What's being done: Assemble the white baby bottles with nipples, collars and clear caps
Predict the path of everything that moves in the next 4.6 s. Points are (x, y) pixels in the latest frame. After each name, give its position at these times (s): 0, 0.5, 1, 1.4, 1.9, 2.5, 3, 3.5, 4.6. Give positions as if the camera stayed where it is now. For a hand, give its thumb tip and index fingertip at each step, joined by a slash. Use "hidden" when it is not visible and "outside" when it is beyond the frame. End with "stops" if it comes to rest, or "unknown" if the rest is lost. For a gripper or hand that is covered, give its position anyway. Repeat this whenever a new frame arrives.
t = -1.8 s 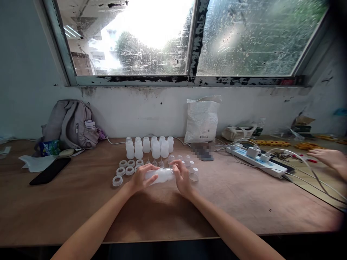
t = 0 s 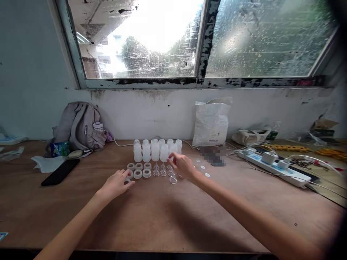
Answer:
white screw collar: (126, 180) (162, 173) (167, 184) (168, 188) (169, 181) (172, 181) (172, 183) (173, 185) (171, 180)
clear silicone nipple: (173, 180) (169, 187) (167, 187) (168, 190) (167, 179) (171, 183) (172, 185) (172, 186) (170, 180)
left hand: (133, 181)/(131, 178) (164, 176)/(165, 169) (170, 191)/(172, 178) (171, 191)/(171, 183) (167, 173)/(166, 175) (172, 180)/(170, 177) (171, 180)/(170, 180) (174, 182)/(171, 184) (169, 182)/(170, 177)
right hand: (168, 159)/(168, 158) (167, 190)/(168, 186) (177, 175)/(173, 177) (175, 177)/(172, 180) (174, 184)/(169, 177) (173, 177)/(172, 178) (174, 180)/(174, 181) (174, 183)/(173, 182) (174, 183)/(171, 176)

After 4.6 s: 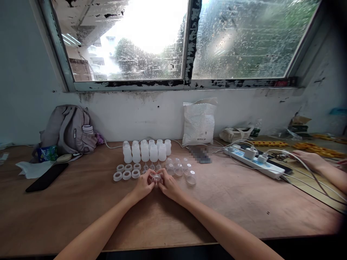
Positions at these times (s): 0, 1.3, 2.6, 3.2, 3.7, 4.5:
right hand: (160, 182)/(157, 175) (160, 179)/(159, 179) (159, 183)/(158, 180) (159, 180)/(158, 179) (161, 172)/(163, 179) (161, 174)/(165, 183)

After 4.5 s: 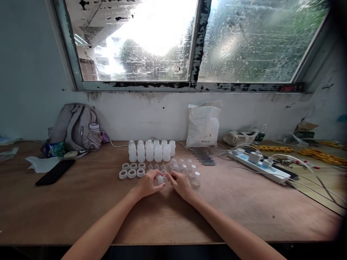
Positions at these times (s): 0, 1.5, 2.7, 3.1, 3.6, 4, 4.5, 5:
white baby bottle: (158, 153) (154, 175) (155, 175) (158, 177) (159, 178) stops
white screw collar: (161, 180) (144, 161) (155, 166) (158, 167) (163, 165) stops
clear silicone nipple: (162, 178) (145, 158) (155, 162) (158, 163) (164, 161) (167, 161) stops
left hand: (163, 184)/(163, 176) (144, 160)/(143, 157) (162, 179)/(156, 167) (165, 181)/(160, 168) (163, 175)/(165, 171) (155, 170)/(166, 177) (153, 169)/(165, 180) (156, 171)/(168, 177)
right hand: (167, 174)/(171, 182) (158, 169)/(156, 169) (165, 165)/(163, 162) (160, 171)/(160, 160) (166, 164)/(163, 161) (169, 166)/(162, 160) stops

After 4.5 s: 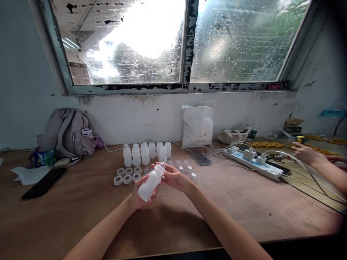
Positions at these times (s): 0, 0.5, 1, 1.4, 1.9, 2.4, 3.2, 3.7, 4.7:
white baby bottle: (150, 186) (153, 185) (151, 185) (154, 179) (155, 181) (154, 177) (160, 192) (160, 192) (157, 179)
white screw collar: (159, 170) (160, 170) (160, 171) (160, 171) (159, 169) (159, 170) (165, 177) (164, 175) hidden
left hand: (148, 173)/(160, 184) (151, 175)/(164, 181) (150, 175)/(162, 184) (158, 182)/(155, 169) (160, 179)/(160, 174) (159, 180)/(156, 172) (165, 191)/(167, 189) (164, 191)/(169, 191) (160, 182)/(156, 173)
right hand: (165, 172)/(156, 164) (164, 169)/(158, 164) (165, 173)/(158, 166) (159, 171)/(160, 166) (161, 170)/(158, 164) (160, 170)/(159, 162) (160, 171)/(155, 169) (160, 170)/(156, 166) (156, 166)/(156, 165)

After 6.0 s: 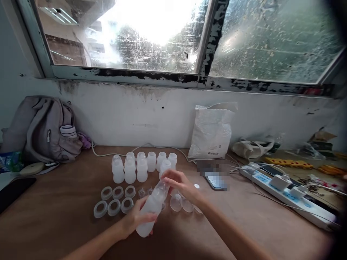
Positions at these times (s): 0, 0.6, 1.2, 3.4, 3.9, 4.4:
white baby bottle: (150, 215) (149, 219) (150, 227) hidden hidden (164, 244)
white screw collar: (160, 194) (161, 198) (165, 210) hidden hidden hidden
clear bottle cap: (163, 187) (164, 192) (170, 205) hidden hidden (167, 239)
left hand: (158, 216)/(158, 206) (157, 219)/(160, 208) (160, 233)/(163, 217) unknown
right hand: (163, 180)/(162, 182) (163, 191)/(159, 187) (159, 195)/(163, 200) unknown

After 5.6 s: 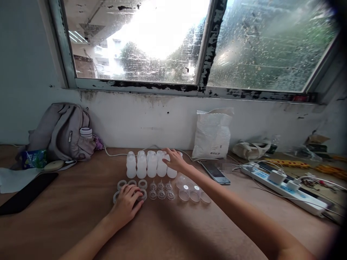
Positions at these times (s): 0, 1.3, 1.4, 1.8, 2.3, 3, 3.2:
white screw collar: (142, 195) (145, 193) (145, 194) (155, 212) (156, 208) (159, 207) (161, 207)
clear silicone nipple: (153, 194) (155, 211) (156, 211) (156, 210) (157, 203) (160, 205) (162, 205)
left hand: (141, 200)/(143, 197) (139, 198)/(145, 195) (140, 199)/(145, 196) (152, 214)/(159, 208) (159, 194)/(157, 199) (162, 201)/(162, 198) (162, 204)/(163, 198)
right hand: (164, 160)/(162, 151) (155, 206)/(156, 206) (157, 214)/(155, 208) (172, 208)/(164, 197) (170, 206)/(164, 198) (165, 200)/(163, 196) (165, 204)/(163, 198)

